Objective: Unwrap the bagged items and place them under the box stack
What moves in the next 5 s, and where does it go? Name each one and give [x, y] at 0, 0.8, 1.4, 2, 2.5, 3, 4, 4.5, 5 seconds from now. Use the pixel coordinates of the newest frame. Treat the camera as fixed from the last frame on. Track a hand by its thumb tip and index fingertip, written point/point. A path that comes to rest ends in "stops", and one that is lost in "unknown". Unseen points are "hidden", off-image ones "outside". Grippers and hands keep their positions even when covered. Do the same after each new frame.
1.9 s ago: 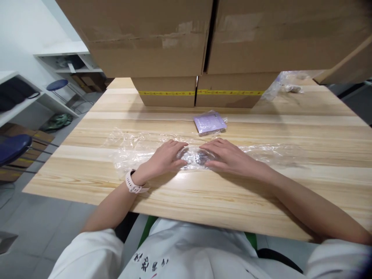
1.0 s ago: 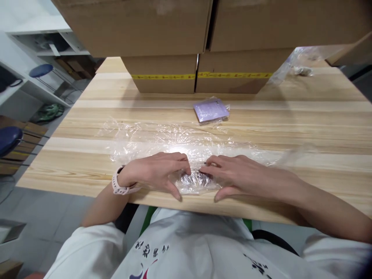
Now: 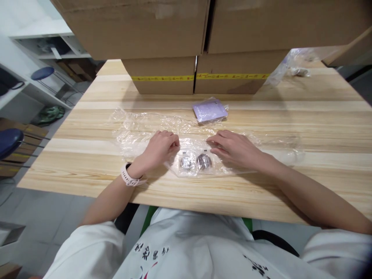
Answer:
small silver metal item: [187, 162] [187, 162] [187, 163] [180, 143] [178, 153] [179, 161] hidden hidden hidden
small dark round metal item: [204, 162] [204, 162] [204, 162] [217, 170] [220, 158] [221, 165] hidden hidden hidden
large clear plastic wrap: [195, 147] [194, 160] [196, 160] [196, 160] [198, 152] [200, 162] [202, 158] [205, 153] [202, 154]
left hand: [176, 146]/[176, 149] [188, 170]/[186, 168] [185, 172]/[190, 159] [185, 151]/[179, 145] [181, 157]/[178, 153] [183, 168]/[175, 165] [192, 152]/[194, 150] [194, 159]/[204, 153] [201, 159]/[203, 137]

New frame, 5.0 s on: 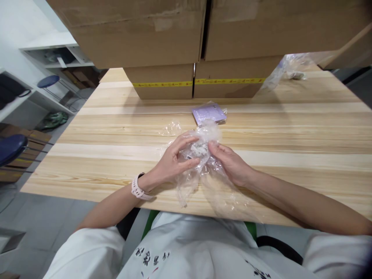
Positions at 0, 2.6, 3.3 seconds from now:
small silver metal item: hidden [188, 153] [194, 149]
small dark round metal item: hidden [291, 142] [202, 148]
large clear plastic wrap: [202, 157] [225, 163] [196, 151]
left hand: [201, 163]/[202, 140] [195, 158]/[191, 162] [201, 148]/[200, 150]
right hand: [205, 144]/[199, 149] [286, 149]/[265, 150] [207, 146]/[203, 145]

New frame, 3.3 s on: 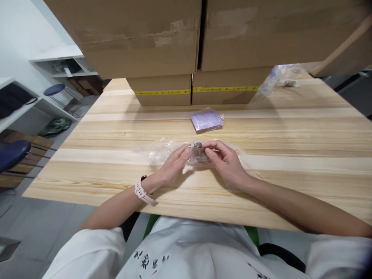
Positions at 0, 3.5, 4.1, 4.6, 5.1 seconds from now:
left hand: [198, 152]/[198, 154] [197, 162]/[205, 159] [198, 162]/[206, 160] [199, 163]/[205, 162] [196, 158]/[199, 153]

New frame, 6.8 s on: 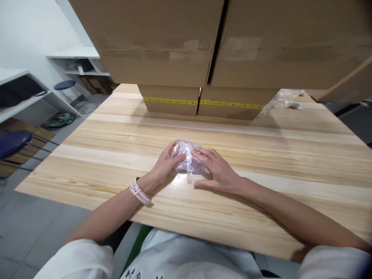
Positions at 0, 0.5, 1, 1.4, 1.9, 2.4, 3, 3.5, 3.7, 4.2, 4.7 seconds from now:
purple packet: [188, 158] [191, 158] [190, 161] [191, 158] [191, 154] [197, 149] [199, 149] [202, 159] stops
small white and red box: hidden hidden hidden [194, 160] [194, 156] [199, 149] [199, 149] [197, 163] stops
small clear plastic wrap: [189, 159] [201, 151] [205, 149] [199, 152] [192, 152] [187, 147] [186, 147] [196, 163] [199, 168] [198, 173] [203, 171]
left hand: [188, 154]/[181, 140] [192, 156]/[191, 143] [191, 162]/[188, 143] [187, 157]/[182, 138] [176, 149]/[176, 133] [168, 140]/[165, 130] [164, 137]/[163, 131] [164, 179]/[166, 179] [166, 168]/[166, 171] [198, 207]/[199, 199] [178, 191]/[175, 198]
right hand: [194, 182]/[191, 152] [210, 148]/[208, 154] [229, 129]/[230, 134] [212, 149]/[206, 140] [203, 159]/[204, 151] [209, 157]/[209, 148] [216, 159]/[212, 151] [228, 186]/[232, 195] [219, 203]/[228, 208] [211, 161]/[210, 161] [230, 152]/[235, 154]

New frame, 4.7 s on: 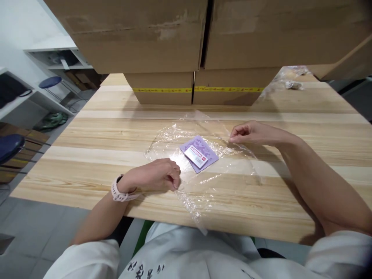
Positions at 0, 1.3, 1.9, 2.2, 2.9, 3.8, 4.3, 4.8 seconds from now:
small clear plastic wrap: [202, 163] [201, 159] [200, 158] [200, 159] [198, 161] [195, 168] stops
left hand: [177, 185]/[174, 193] [164, 177]/[160, 183] [137, 174]/[135, 167] [161, 179]/[162, 182] [164, 190]/[169, 187] [155, 235]/[159, 233] [209, 166]/[212, 145] [210, 166]/[213, 150]
right hand: [228, 141]/[233, 143] [191, 190]/[178, 174] [191, 208]/[178, 174] [191, 207]/[177, 175] [192, 206]/[177, 178] [193, 208]/[177, 181] [235, 143]/[230, 143] [239, 145]/[244, 146]

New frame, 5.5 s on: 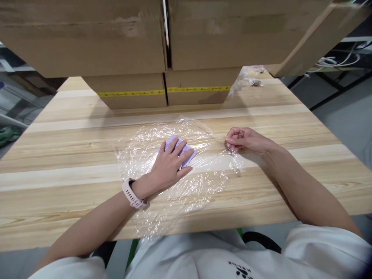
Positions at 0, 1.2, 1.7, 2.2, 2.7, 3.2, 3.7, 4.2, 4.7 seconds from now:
purple packet: [181, 151] [181, 151] [182, 155] [179, 164] [186, 147] [195, 133] [179, 152] [176, 155] [174, 159]
small white and red box: hidden hidden [174, 166] [171, 160] [185, 146] [200, 132] [181, 150] [175, 155] [174, 161]
small clear plastic wrap: [179, 170] hidden [177, 176] [177, 176] [177, 176] [162, 176] [161, 156] [161, 152] [167, 150]
left hand: [191, 167]/[195, 152] [191, 171]/[197, 159] [175, 171]/[178, 160] [175, 165]/[174, 154] [181, 170]/[173, 137] [163, 153]/[160, 158] [151, 139]/[151, 141] [169, 153]/[163, 134] [172, 153]/[167, 133]

